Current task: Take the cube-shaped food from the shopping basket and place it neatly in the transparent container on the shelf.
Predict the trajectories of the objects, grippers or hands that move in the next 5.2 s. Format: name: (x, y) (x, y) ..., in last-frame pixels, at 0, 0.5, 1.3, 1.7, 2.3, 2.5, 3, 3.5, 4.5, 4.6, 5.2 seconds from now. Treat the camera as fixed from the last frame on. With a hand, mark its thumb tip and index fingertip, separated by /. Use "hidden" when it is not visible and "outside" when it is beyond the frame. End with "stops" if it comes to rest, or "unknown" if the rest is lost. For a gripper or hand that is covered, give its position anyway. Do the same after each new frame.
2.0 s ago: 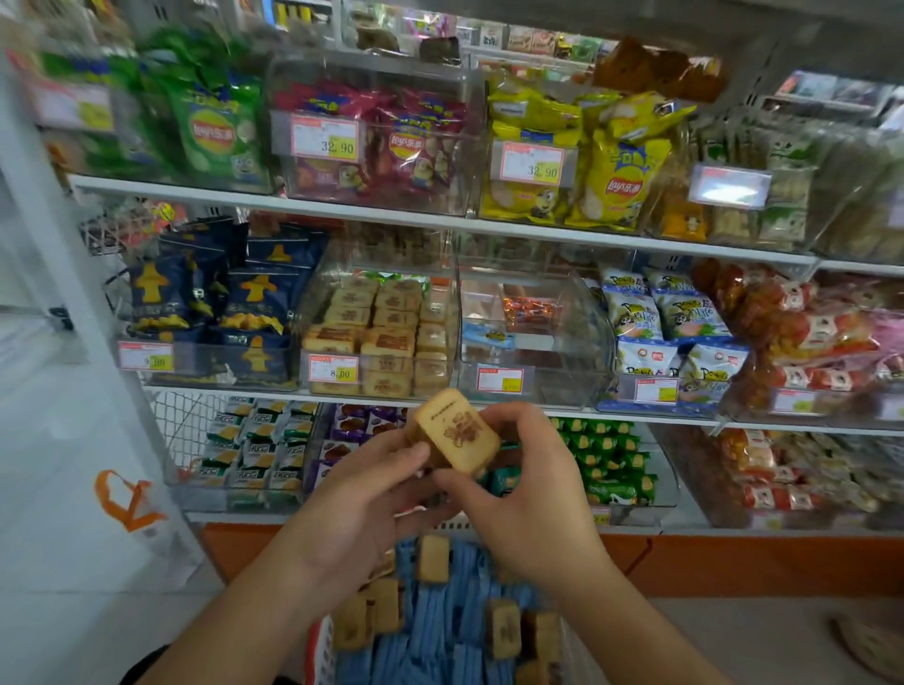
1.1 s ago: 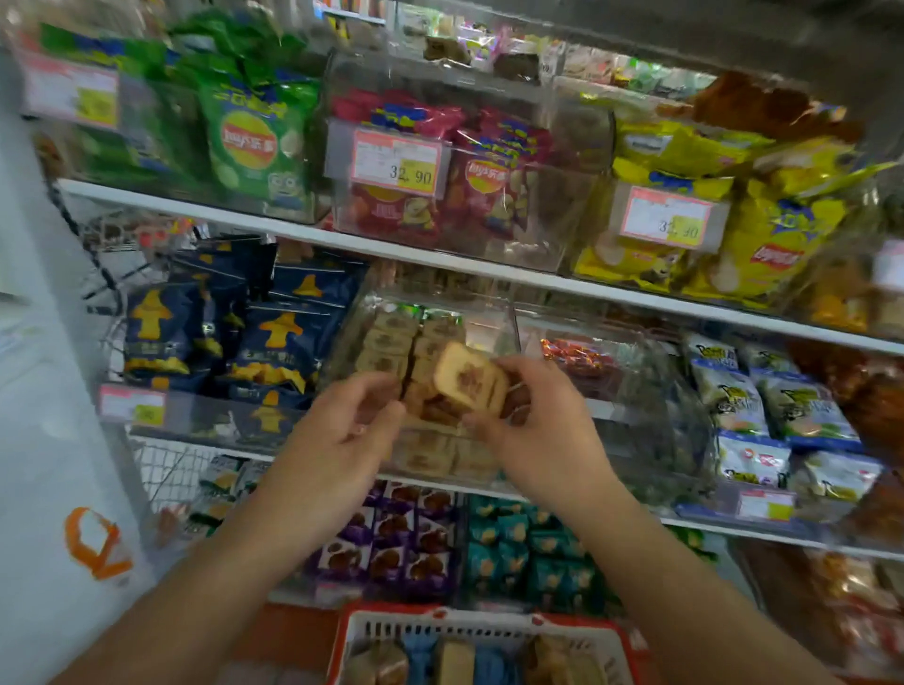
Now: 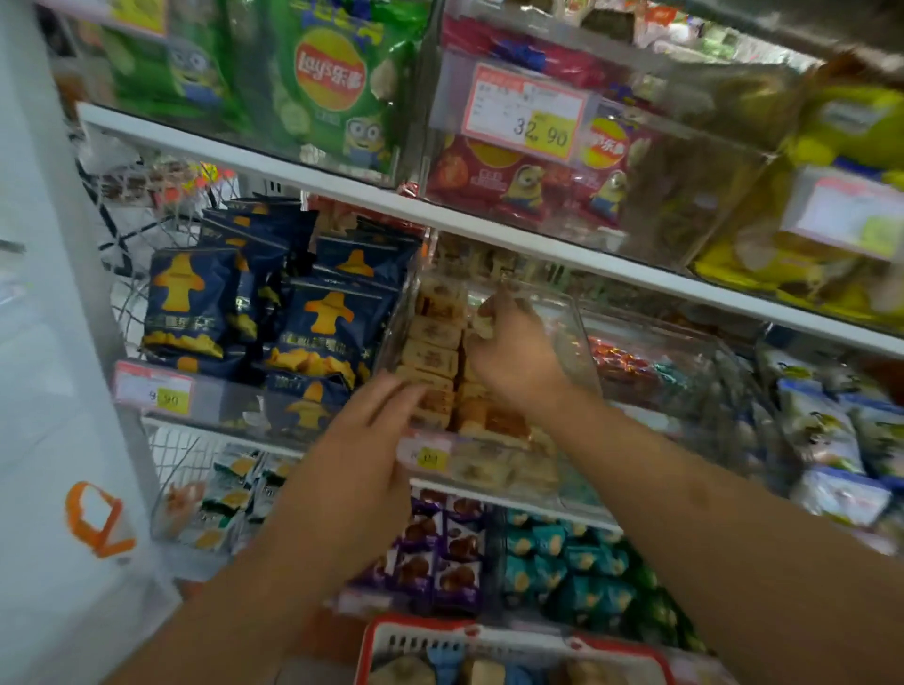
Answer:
tan wrapped cube cake: hidden hidden outside outside outside (607, 537) (502, 300) (498, 308) stops
tan wrapped cube cake: (483, 674) (483, 674) (483, 674) (483, 674) (483, 674) (483, 674) (483, 674) (483, 674) (483, 674) (478, 673) outside
red and white shopping basket: (511, 658) (511, 658) (511, 658) (511, 658) (511, 658) (511, 658) hidden hidden outside outside outside
left hand: (396, 444)/(424, 363) outside outside outside outside (574, 582)/(556, 509) (415, 412)/(378, 358) (416, 419)/(385, 356) outside outside outside
right hand: (476, 339)/(484, 313) outside outside outside outside (647, 624)/(664, 523) (534, 317)/(534, 302) (525, 331)/(544, 291) outside outside/(463, 682) outside

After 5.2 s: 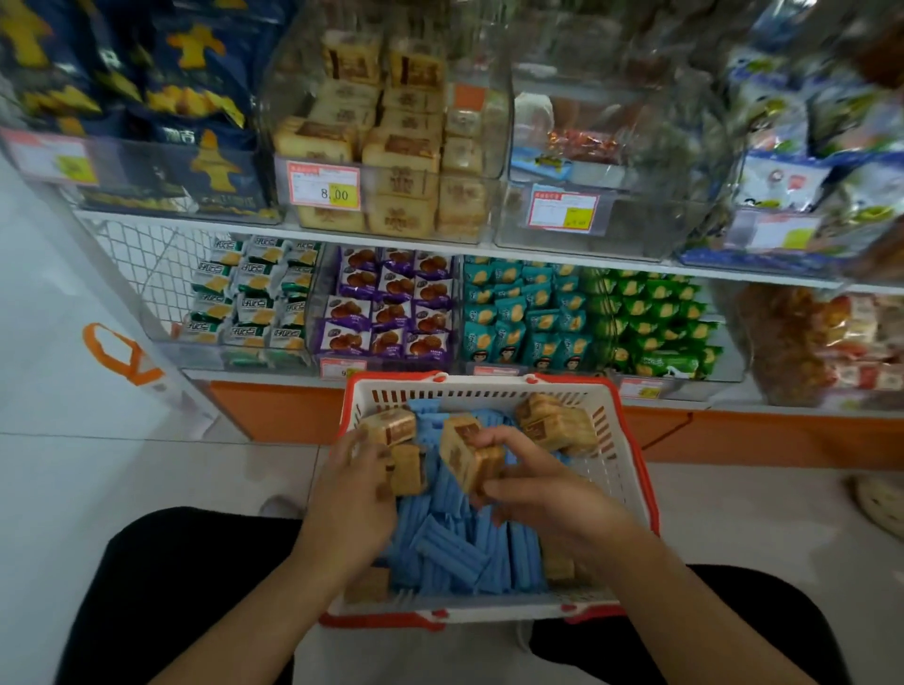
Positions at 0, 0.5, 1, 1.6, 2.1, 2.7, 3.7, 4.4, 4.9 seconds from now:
tan wrapped cube cake: (469, 452) (533, 449) (523, 416) (389, 58) (344, 63) (343, 71) stops
tan wrapped cube cake: (555, 428) (555, 428) (555, 428) (555, 428) (555, 428) (555, 428) (556, 425) (499, 432) (493, 446)
red and white shopping basket: (490, 500) (525, 515) (525, 515) (525, 515) (525, 515) (525, 515) (485, 503) (515, 503) (515, 503)
left hand: (390, 491)/(401, 441) (514, 465)/(500, 433) (517, 431)/(495, 404) (301, 126)/(277, 45) (297, 137)/(240, 37) (345, 230)/(333, 164) (402, 496)/(402, 442) (499, 434)/(495, 422) (553, 398)/(532, 410)
right hand: (483, 489)/(474, 450) (567, 472)/(533, 425) (527, 459)/(554, 381) (388, 104)/(420, 32) (336, 84)/(372, 39) (451, 173)/(459, 147) (546, 434)/(571, 428) (525, 470)/(531, 413) (521, 458)/(540, 371)

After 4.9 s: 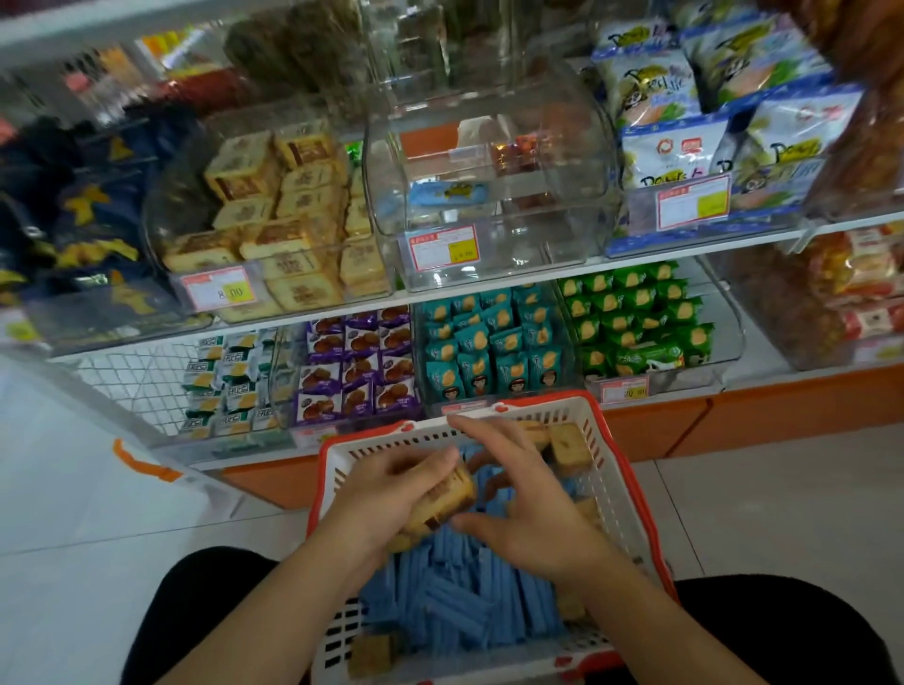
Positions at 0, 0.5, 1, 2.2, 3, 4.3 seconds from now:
tan wrapped cube cake: (438, 499) (304, 404) (269, 142) (298, 162) stops
tan wrapped cube cake: (524, 523) (524, 523) (524, 523) (524, 523) (472, 503) (229, 151)
red and white shopping basket: (483, 551) (483, 551) hidden (462, 556) (466, 555) (286, 409)
left hand: (466, 444)/(460, 456) (295, 383)/(302, 380) (186, 258)/(137, 191) (340, 593)/(356, 532) (390, 550)/(388, 506) (179, 265)/(108, 212)
right hand: (449, 513)/(452, 417) (334, 442)/(322, 378) (299, 166)/(310, 141) (531, 552)/(538, 532) (464, 486)/(489, 480) (232, 186)/(251, 140)

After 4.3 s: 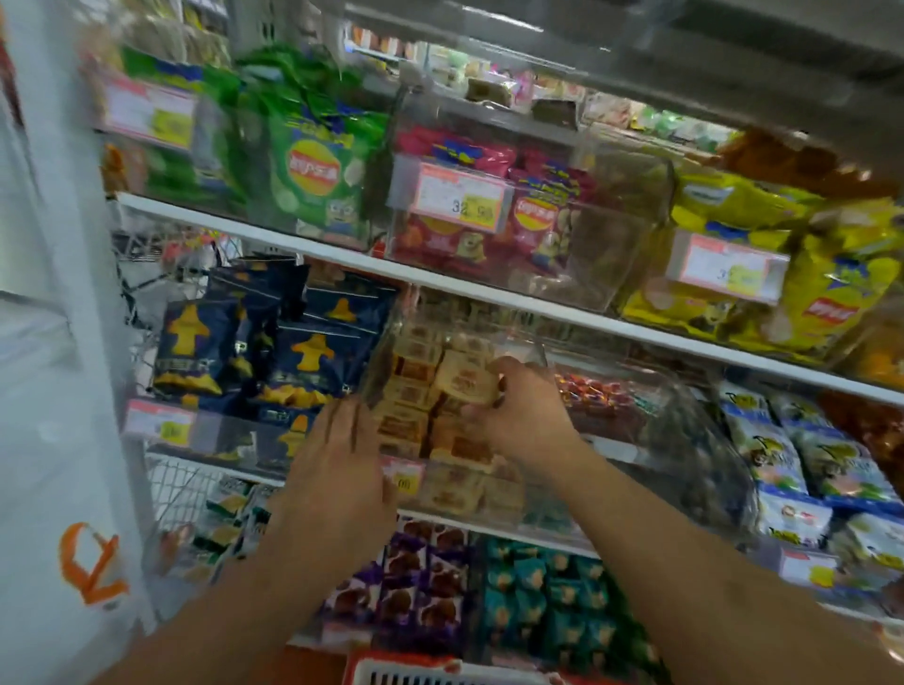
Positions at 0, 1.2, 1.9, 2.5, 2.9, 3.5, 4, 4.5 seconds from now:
tan wrapped cube cake: (468, 377) (408, 378) stops
tan wrapped cube cake: outside outside outside outside outside outside (500, 408) (464, 394)
red and white shopping basket: (459, 672) outside outside outside stops
left hand: (394, 458)/(354, 386) outside outside outside outside outside (391, 467)/(373, 395) (378, 487)/(362, 402)
right hand: (462, 406)/(482, 372) outside outside outside outside outside (511, 438)/(531, 396) (486, 408)/(493, 391)

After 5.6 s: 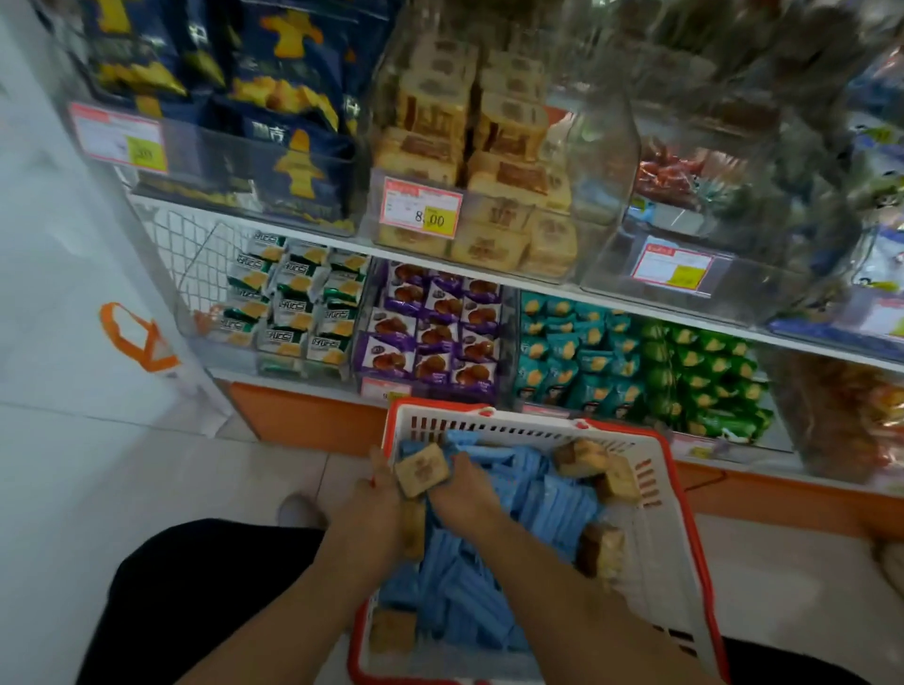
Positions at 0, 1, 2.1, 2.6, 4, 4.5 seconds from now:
tan wrapped cube cake: (421, 469) (570, 441) (505, 85) (434, 118) stops
tan wrapped cube cake: (412, 530) (412, 530) hidden hidden (408, 531) (477, 532)
red and white shopping basket: (534, 548) (529, 429) (529, 429) (529, 429) (534, 546) (531, 547)
left hand: (384, 501)/(369, 436) (522, 430)/(536, 433) (401, 207)/(375, 109) (391, 223)/(373, 107) (379, 534)/(364, 462) (396, 537)/(367, 482)
right hand: (432, 482)/(448, 466) (642, 471)/(626, 445) (507, 107)/(532, 59) (440, 127)/(458, 81) (389, 542)/(414, 520) (471, 546)/(495, 521)

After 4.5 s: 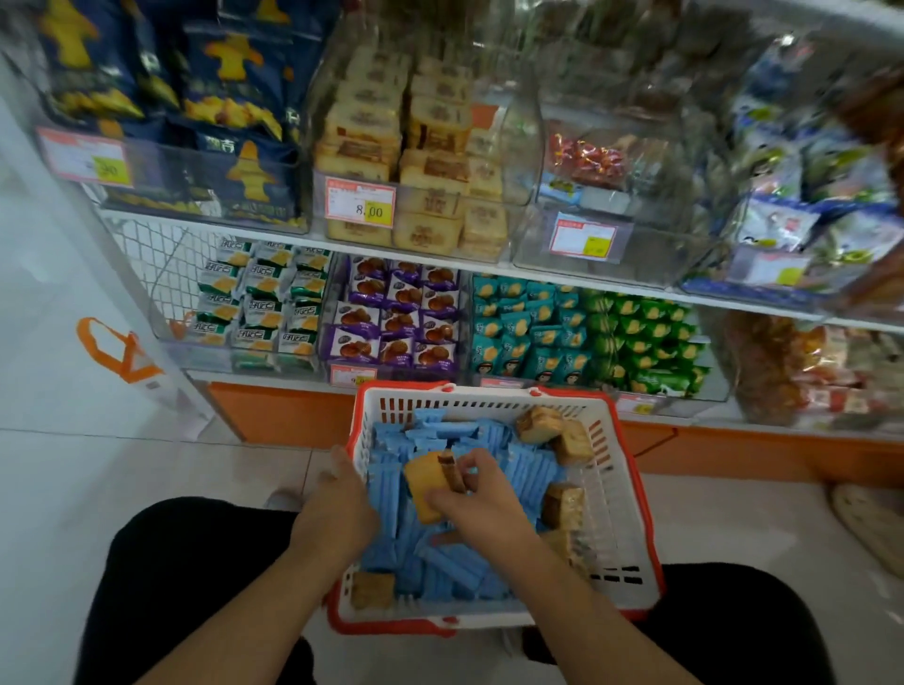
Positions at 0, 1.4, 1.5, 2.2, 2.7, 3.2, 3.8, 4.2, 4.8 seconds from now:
tan wrapped cube cake: (434, 484) (528, 178) (503, 117) (429, 137) stops
tan wrapped cube cake: (373, 590) (373, 590) (373, 590) (373, 590) (373, 590) (373, 590) (403, 557) (424, 534) (576, 364)
red and white shopping basket: (494, 506) (485, 428) (485, 428) (485, 428) (485, 428) (497, 501) (502, 503) (501, 507) (721, 638)
left hand: (367, 501)/(339, 457) (459, 214)/(448, 151) (397, 189)/(388, 116) (345, 209)/(321, 117) (378, 268)/(381, 199) (367, 539)/(353, 466) (375, 541)/(360, 471) (379, 515)/(365, 463) (567, 362)/(539, 332)
right hand: (428, 496)/(449, 474) (532, 230)/(553, 148) (515, 163)/(531, 94) (460, 145)/(460, 116) (473, 217)/(467, 191) (419, 565)/(415, 540) (357, 587)/(357, 571) (410, 566)/(422, 512) (562, 425)/(612, 276)

